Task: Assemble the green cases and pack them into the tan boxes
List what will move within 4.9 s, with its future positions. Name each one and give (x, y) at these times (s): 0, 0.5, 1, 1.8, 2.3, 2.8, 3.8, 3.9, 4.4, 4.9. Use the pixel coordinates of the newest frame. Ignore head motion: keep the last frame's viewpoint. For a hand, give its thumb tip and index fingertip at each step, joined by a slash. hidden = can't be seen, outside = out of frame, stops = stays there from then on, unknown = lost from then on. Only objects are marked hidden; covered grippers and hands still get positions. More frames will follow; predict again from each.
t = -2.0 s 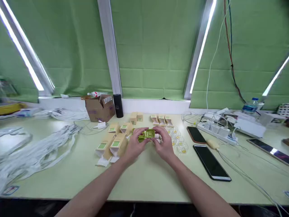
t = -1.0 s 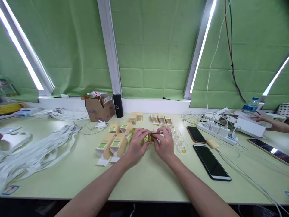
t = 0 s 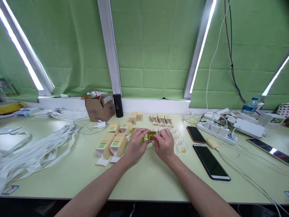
green case lid: (150, 136) (151, 135) (149, 133) (141, 125) (137, 126) (137, 125) (141, 123) (142, 125) (141, 147) (142, 147)
left hand: (149, 139)/(152, 131) (149, 138)/(151, 131) (147, 137)/(148, 130) (140, 126)/(139, 128) (134, 127)/(137, 128) (135, 127)/(137, 128) (143, 127)/(139, 130) (143, 130)/(140, 132) (143, 152)/(137, 157) (143, 152)/(135, 157)
right hand: (154, 135)/(152, 139) (155, 136)/(152, 140) (154, 137)/(151, 139) (153, 140)/(151, 142) (153, 143)/(151, 144) (152, 144)/(151, 146) (146, 150)/(148, 154) (149, 144)/(151, 149) (152, 139)/(153, 144) (152, 140)/(153, 145)

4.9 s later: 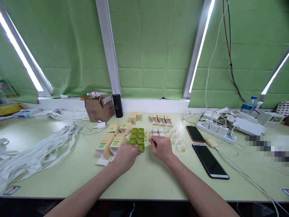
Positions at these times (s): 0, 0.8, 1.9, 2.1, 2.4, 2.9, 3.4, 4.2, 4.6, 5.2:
tan box with green label: (140, 117) (140, 117) (140, 117) (140, 117) (142, 118) (148, 123) (150, 134) (151, 133) (152, 134) (145, 134)
left hand: (143, 152)/(135, 157) (134, 127)/(135, 129) (140, 121)/(139, 115) (140, 121)/(140, 115) (143, 120)/(141, 115) (142, 117)/(138, 115) (143, 126)/(140, 127) (146, 136)/(143, 130) (146, 136)/(146, 130) (147, 137)/(141, 127)
right hand: (151, 140)/(153, 144) (150, 140)/(152, 146) (149, 141)/(152, 148) (149, 141)/(151, 148) (148, 141)/(150, 148) (156, 135)/(157, 124) (150, 143)/(151, 128) (150, 142)/(155, 125) (148, 140)/(154, 126) (150, 142)/(154, 128)

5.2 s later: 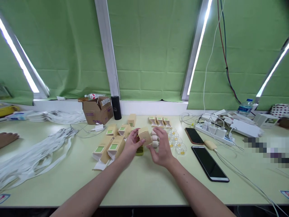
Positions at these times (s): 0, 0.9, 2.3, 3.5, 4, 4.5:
left hand: (146, 139)/(140, 130) (143, 143)/(144, 135) (142, 144)/(147, 137) (146, 144)/(148, 133) (144, 142)/(144, 128) (143, 142)/(141, 128)
right hand: (149, 144)/(153, 130) (152, 142)/(152, 136) (152, 145)/(151, 139) (165, 132)/(164, 128) (160, 138)/(152, 133) (153, 139)/(151, 136)

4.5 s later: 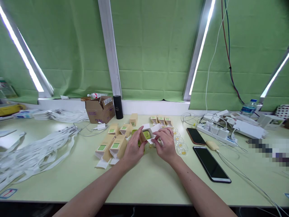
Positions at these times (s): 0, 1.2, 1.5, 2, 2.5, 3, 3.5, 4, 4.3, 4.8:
tan box with green label: (147, 134) (147, 135) (147, 136) (145, 134) (139, 128) (138, 127) (139, 128) (147, 133) (152, 128) (151, 128)
clear case with green lid and loop: (147, 134) (151, 135) (152, 134) (158, 134) (152, 148) (152, 160) stops
left hand: (144, 141)/(143, 127) (144, 141)/(149, 129) (143, 141)/(148, 128) (143, 139)/(143, 125) (139, 131)/(135, 122) (134, 128)/(138, 125) (136, 130)/(141, 127) (141, 131)/(144, 129) (141, 133)/(143, 128) (147, 138)/(146, 130)
right hand: (155, 138)/(153, 135) (155, 135)/(154, 137) (157, 134)/(156, 135) (162, 128)/(163, 130) (152, 139)/(156, 140) (155, 154)/(153, 154) (150, 146)/(151, 147) (149, 139)/(148, 135) (153, 134)/(152, 131) (153, 133)/(153, 131)

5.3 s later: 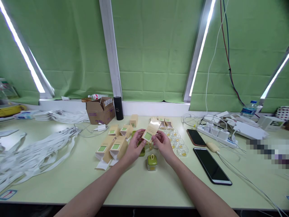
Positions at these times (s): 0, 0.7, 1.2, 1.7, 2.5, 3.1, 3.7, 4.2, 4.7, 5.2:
left hand: (147, 140)/(146, 131) (147, 141)/(145, 132) (144, 146)/(145, 132) (147, 140)/(146, 132) (143, 138)/(145, 131) (146, 137)/(144, 130) (146, 137)/(144, 130) (139, 132)/(141, 129) (143, 133)/(143, 134) (147, 137)/(145, 134)

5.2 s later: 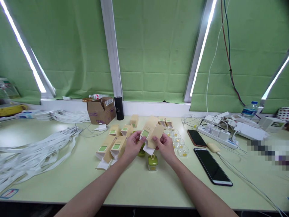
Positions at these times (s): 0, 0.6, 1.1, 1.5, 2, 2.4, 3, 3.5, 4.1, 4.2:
tan box with green label: (152, 133) (149, 136) (148, 134) (140, 119) (143, 119) (148, 122) stops
left hand: (148, 137)/(146, 134) (139, 136)/(140, 137) (137, 135)/(140, 133) (138, 122)/(135, 121) (145, 119)/(142, 121) (149, 121)/(145, 119) (151, 128)/(150, 126) (153, 125)/(151, 122) (143, 148)/(153, 144) (143, 162)/(155, 154)
right hand: (152, 137)/(153, 137) (155, 138)/(157, 132) (156, 138)/(156, 134) (154, 138)/(154, 135) (154, 138)/(153, 136) (154, 138)/(154, 135) (153, 139)/(153, 136) (154, 139)/(153, 135) (159, 135)/(159, 133) (161, 134)/(160, 132)

